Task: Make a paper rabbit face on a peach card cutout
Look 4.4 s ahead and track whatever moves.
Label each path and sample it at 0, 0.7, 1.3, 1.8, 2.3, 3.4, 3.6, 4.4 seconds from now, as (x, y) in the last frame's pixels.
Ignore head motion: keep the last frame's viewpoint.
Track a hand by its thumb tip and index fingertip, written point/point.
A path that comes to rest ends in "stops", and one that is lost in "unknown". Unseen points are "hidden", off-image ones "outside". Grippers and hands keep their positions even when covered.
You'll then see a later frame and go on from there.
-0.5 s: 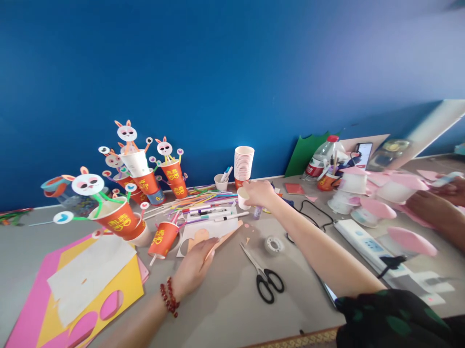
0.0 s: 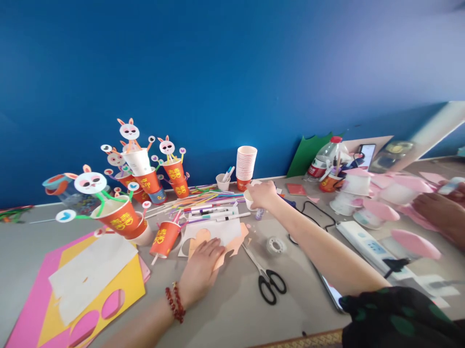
peach card with cutouts: (228, 244) (224, 255) stops
left hand: (216, 261)/(226, 250) (238, 289)/(228, 247) (237, 286)/(228, 247) (237, 285)/(228, 247) (227, 235)/(229, 229) (221, 221)/(222, 220) (229, 232)/(228, 232) (227, 234)/(227, 229)
right hand: (253, 205)/(250, 189) (242, 214)/(239, 211) (231, 213)/(235, 207) (243, 217)/(240, 213) (245, 218)/(241, 213) (249, 223)/(241, 206) (245, 219)/(238, 204) (258, 234)/(246, 226)

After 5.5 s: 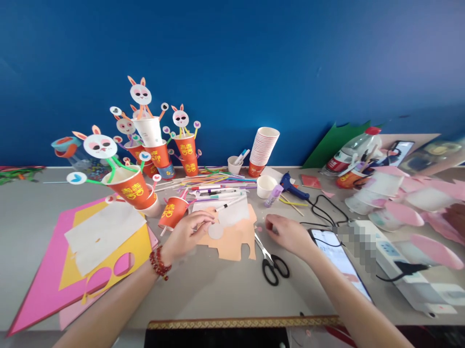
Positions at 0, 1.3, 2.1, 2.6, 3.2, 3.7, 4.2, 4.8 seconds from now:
glue stick: (273, 197) (273, 197) (273, 197) (273, 197) (247, 256) (259, 247) (293, 272) (269, 257)
purple glue stick cap: (278, 190) (278, 190) (278, 190) (279, 191) (236, 241) (221, 197) (279, 202) (266, 212)
white paper circle: (216, 230) (223, 238) (232, 242) (230, 238) (230, 241) stops
left hand: (210, 223)/(216, 225) (218, 260)/(224, 244) (232, 243)/(232, 246) (230, 245)/(230, 249) (234, 215)/(235, 218) (229, 162)/(225, 168) (285, 204)/(281, 204) (245, 234)/(240, 235)
right hand: (269, 228)/(271, 232) (241, 241)/(232, 237) (237, 248)/(234, 243) (277, 196)/(288, 189) (239, 250)/(237, 250) (253, 248)/(256, 249) (286, 275)/(284, 270) (272, 256)/(264, 253)

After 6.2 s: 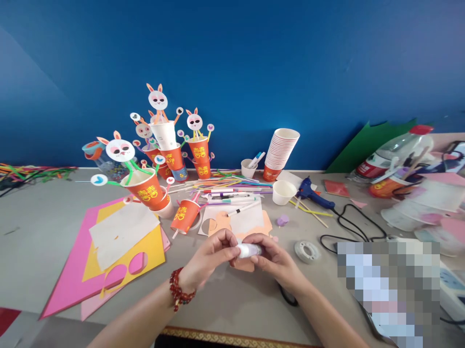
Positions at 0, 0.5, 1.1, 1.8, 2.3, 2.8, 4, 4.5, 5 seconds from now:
glue stick: (250, 250) (248, 253) (247, 254) (249, 253) (249, 252) (250, 252) (251, 249) (251, 250) (262, 237)
tiny pink paper dot: (239, 250) hidden hidden hidden hidden hidden (244, 250) (241, 250) (232, 240)
left hand: (241, 248)/(235, 248) (240, 253)/(236, 251) (239, 253)/(235, 251) (240, 252)/(236, 253) (241, 251)/(237, 251) (241, 252)/(238, 251) (236, 245)/(235, 246) (238, 246)/(234, 248) (229, 237)/(228, 241)
right hand: (252, 255)/(246, 242) (252, 261)/(243, 248) (250, 260)/(243, 249) (251, 259)/(243, 249) (252, 258)/(244, 248) (253, 259)/(245, 249) (257, 255)/(249, 244) (253, 255)/(246, 243) (265, 243)/(258, 233)

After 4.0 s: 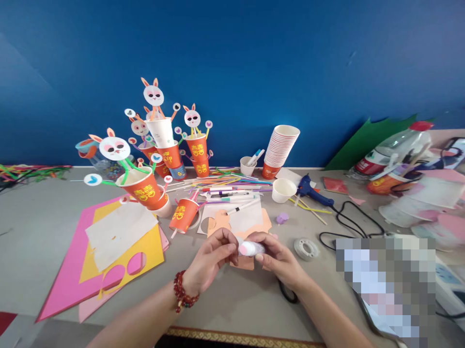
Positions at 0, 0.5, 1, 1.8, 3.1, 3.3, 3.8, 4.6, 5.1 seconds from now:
glue stick: (251, 248) (251, 249) (262, 236) (250, 278) stops
tiny pink paper dot: (243, 249) (241, 250) (232, 239) (236, 242) stops
left hand: (236, 244)/(234, 246) (237, 245)/(234, 248) (228, 236)/(227, 240) (235, 240)/(231, 243) (232, 239)/(232, 239) (230, 245)/(237, 243) (232, 261)/(239, 244) (274, 234)/(277, 236) (275, 233)/(279, 238)
right hand: (257, 255)/(248, 244) (253, 254)/(246, 243) (265, 242)/(258, 232) (257, 283)/(243, 265) (258, 280)/(246, 271) (257, 281)/(244, 267) (258, 282)/(246, 268) (259, 281)/(249, 273) (257, 282)/(249, 272)

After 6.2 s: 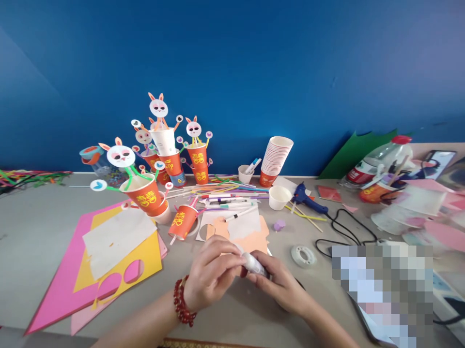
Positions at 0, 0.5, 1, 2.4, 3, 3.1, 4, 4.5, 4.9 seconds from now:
left hand: (234, 266)/(248, 261) (241, 253)/(242, 248) (247, 260)/(247, 253) (245, 264)/(247, 254) (248, 263)/(248, 252) (248, 262)/(248, 252) (248, 263)/(248, 252) (248, 265)/(249, 253) (245, 259)/(245, 261)

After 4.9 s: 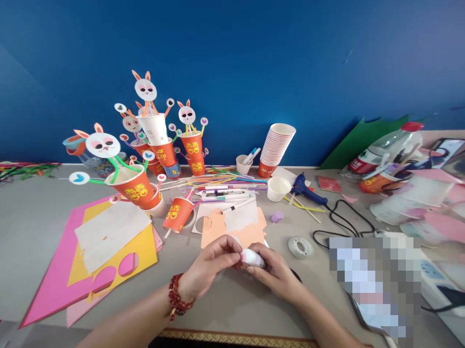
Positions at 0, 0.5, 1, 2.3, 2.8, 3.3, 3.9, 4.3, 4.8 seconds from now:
glue stick: (253, 258) (252, 258) (269, 253) (248, 278) stops
tiny pink paper dot: (243, 256) (241, 256) (234, 246) (236, 243) (237, 243) (238, 244) hidden hidden hidden
left hand: (241, 254)/(241, 255) (241, 252)/(238, 256) (235, 243)/(231, 247) (237, 239)/(233, 242) (235, 239)/(233, 242) (234, 239)/(233, 242) (232, 237)/(235, 238) (224, 247)/(239, 243) (224, 250)/(238, 243)
right hand: (247, 267)/(245, 263) (246, 265)/(244, 261) (257, 255)/(262, 253) (247, 282)/(237, 263) (247, 282)/(236, 261) (247, 281)/(238, 266) (248, 282)/(237, 263) (247, 281)/(239, 269) (247, 283)/(238, 267)

